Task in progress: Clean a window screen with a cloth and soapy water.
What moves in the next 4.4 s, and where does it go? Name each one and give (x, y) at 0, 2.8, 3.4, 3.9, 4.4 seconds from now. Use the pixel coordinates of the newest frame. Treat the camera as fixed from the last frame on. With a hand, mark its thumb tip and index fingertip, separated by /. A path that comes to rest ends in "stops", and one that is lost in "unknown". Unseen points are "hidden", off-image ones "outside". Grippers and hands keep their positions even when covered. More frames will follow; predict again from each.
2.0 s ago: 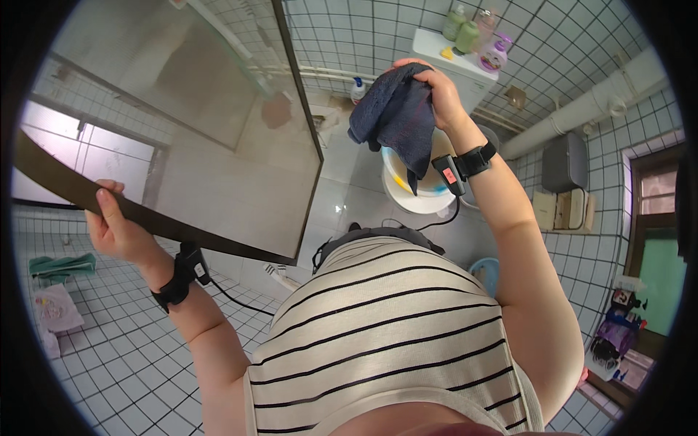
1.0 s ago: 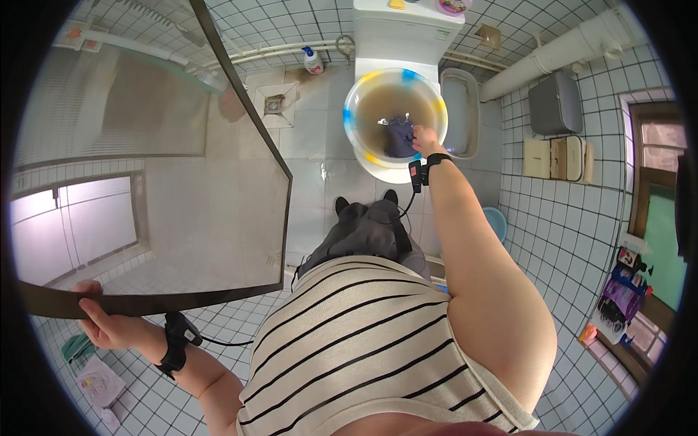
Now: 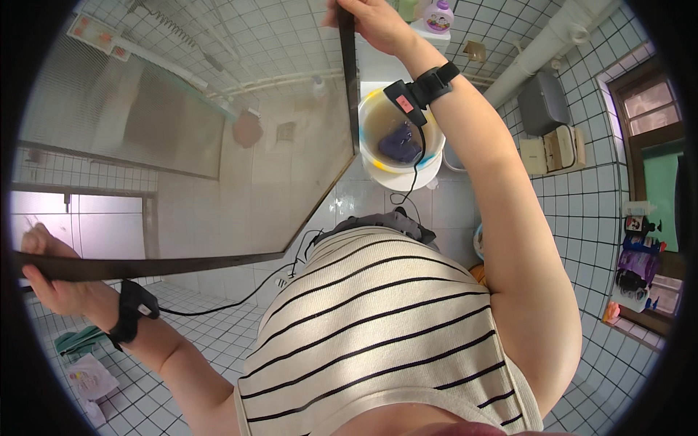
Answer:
dark-framed window screen: (202, 136) hidden hidden (585, 116) (543, 122)

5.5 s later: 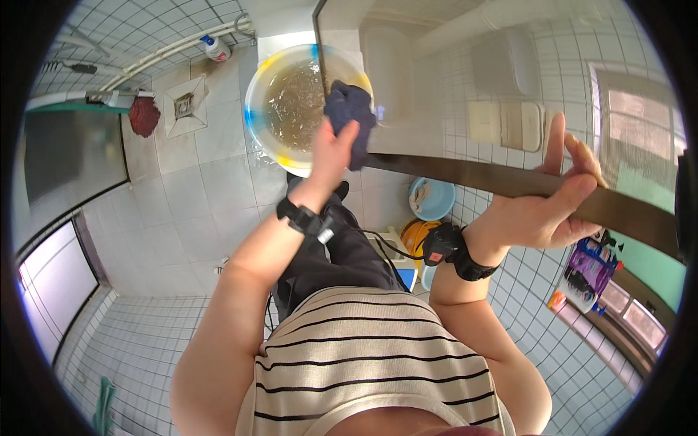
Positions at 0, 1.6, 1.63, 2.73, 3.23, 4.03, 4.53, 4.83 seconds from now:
dark-framed window screen: (502, 82) (457, 65) (457, 64) (463, 60) (471, 52) (475, 53) stops
dark blue cloth: (350, 114) (315, 128) (310, 128) (316, 115) (397, 85) (391, 112) (351, 100) (323, 107)
left hand: (355, 124)/(353, 114) (306, 131)/(298, 126) (299, 133)/(293, 127) (317, 117)/(310, 107) (413, 117)/(388, 82) (398, 113)/(386, 95) (362, 100)/(355, 87) (316, 123)/(302, 125)
right hand: (600, 184)/(596, 164) (603, 223)/(599, 194) (608, 224)/(604, 195) (588, 216)/(581, 198) (585, 211)/(583, 199) (576, 213)/(576, 214) (576, 216)/(581, 210) (573, 213)/(584, 210)

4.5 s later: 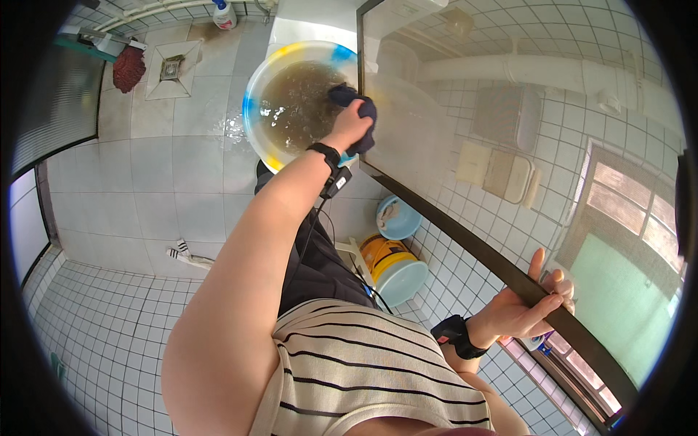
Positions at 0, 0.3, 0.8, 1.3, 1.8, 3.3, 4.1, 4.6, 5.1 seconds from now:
dark-framed window screen: (523, 136) (519, 133) (518, 133) (522, 133) (536, 132) (526, 149) (535, 149) (527, 154) (520, 157)
dark blue cloth: (356, 112) (321, 110) (326, 123) (426, 121) (414, 75) (316, 118) (452, 169) (364, 124) (388, 163)
left hand: (369, 118)/(364, 102) (311, 126)/(294, 123) (339, 127)/(342, 126) (465, 156)/(449, 137) (442, 64)/(442, 65) (317, 138)/(313, 124) (502, 210)/(502, 190) (377, 119)/(367, 110) (423, 186)/(419, 169)
right hand: (559, 296)/(565, 293) (556, 292)/(566, 292) (556, 296)/(561, 295) (554, 301)/(567, 298) (555, 295)/(553, 299) (552, 294)/(556, 297) (548, 299)/(551, 300) (548, 303)/(549, 305) (554, 300)/(563, 299)

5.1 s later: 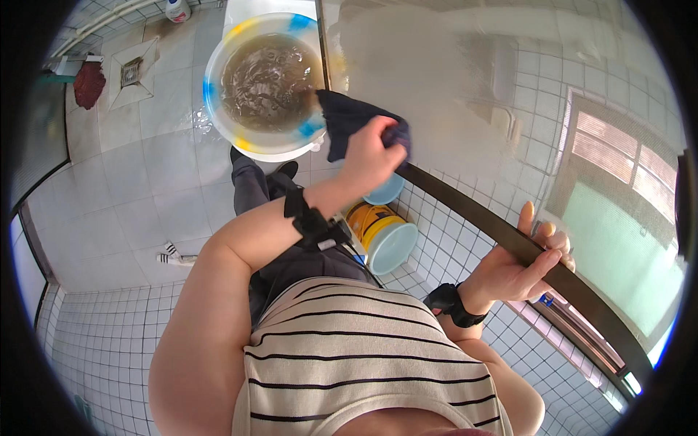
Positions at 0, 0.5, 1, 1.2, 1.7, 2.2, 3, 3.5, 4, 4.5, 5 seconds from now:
dark-framed window screen: (502, 104) (498, 104) (490, 95) (488, 91) (481, 84) (483, 78) (480, 71) (484, 59) (486, 64) stops
dark blue cloth: (360, 125) (339, 116) (318, 113) (339, 123) (319, 111) (347, 101) (355, 97) (344, 32) (323, 22) outside (337, 33)
left hand: (400, 144)/(393, 127) (368, 135)/(361, 116) (338, 125)/(336, 111) (374, 137)/(371, 119) (339, 126)/(336, 106) (380, 91)/(378, 81) (399, 119)/(397, 101) (388, 21)/(380, 8) outside outside (391, 40)/(383, 34)
right hand: (555, 254)/(564, 252) (554, 255)/(564, 252) (561, 253)/(565, 252) (561, 255)/(566, 256) (565, 254)/(563, 253) (561, 259)/(565, 254) (565, 264)/(558, 258) (524, 252)/(556, 219) (517, 253)/(552, 219) (510, 251)/(552, 221) (506, 263)/(544, 230)

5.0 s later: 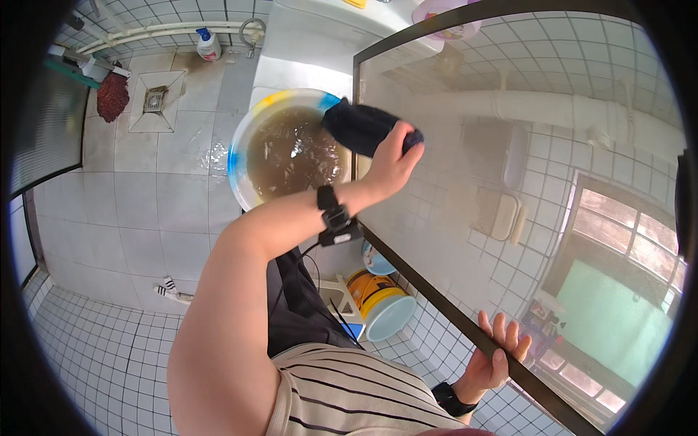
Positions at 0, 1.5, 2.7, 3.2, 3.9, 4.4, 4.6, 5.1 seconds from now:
dark-framed window screen: (510, 180) (477, 184) (498, 187) (506, 185) (503, 176) (485, 170) stops
dark blue cloth: (369, 129) (291, 143) (319, 102) (343, 85) (311, 89) (287, 112) (281, 119) (284, 112)
left hand: (420, 145)/(412, 135) (285, 144)/(280, 140) (347, 84)/(340, 83) (384, 79)/(378, 78) (331, 112)/(323, 106) (277, 166)/(271, 154) (281, 178)/(278, 177) (305, 104)/(302, 103)
right hand: (495, 360)/(531, 338) (487, 377)/(518, 355) (478, 365)/(501, 352) (471, 366)/(492, 355) (479, 368)/(500, 353) (486, 366)/(508, 349) (486, 365)/(507, 349) (488, 360)/(501, 348)

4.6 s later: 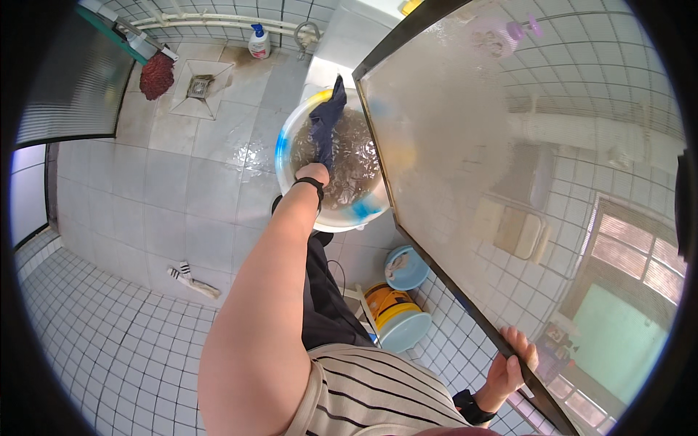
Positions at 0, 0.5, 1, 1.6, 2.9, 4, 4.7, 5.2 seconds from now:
dark-framed window screen: (518, 172) (517, 169) (526, 172) (563, 207) (616, 239) (602, 226) (573, 224) (574, 241)
dark blue cloth: (327, 120) (334, 111) (373, 116) (454, 233) (603, 269) (454, 201) (334, 162) (328, 162)
left hand: (320, 176)/(317, 175) (356, 106)/(352, 105) (394, 123)/(394, 121) (479, 260)/(478, 246) (646, 224)/(625, 249) (469, 225)/(460, 217) (338, 173)/(326, 164) (371, 173)/(361, 155)
right hand: (511, 365)/(533, 346) (512, 361)/(527, 346) (509, 360)/(524, 345) (509, 344)/(527, 323) (505, 310)/(520, 281) (513, 312)/(532, 276) (527, 331)/(550, 307) (569, 375)/(590, 364)

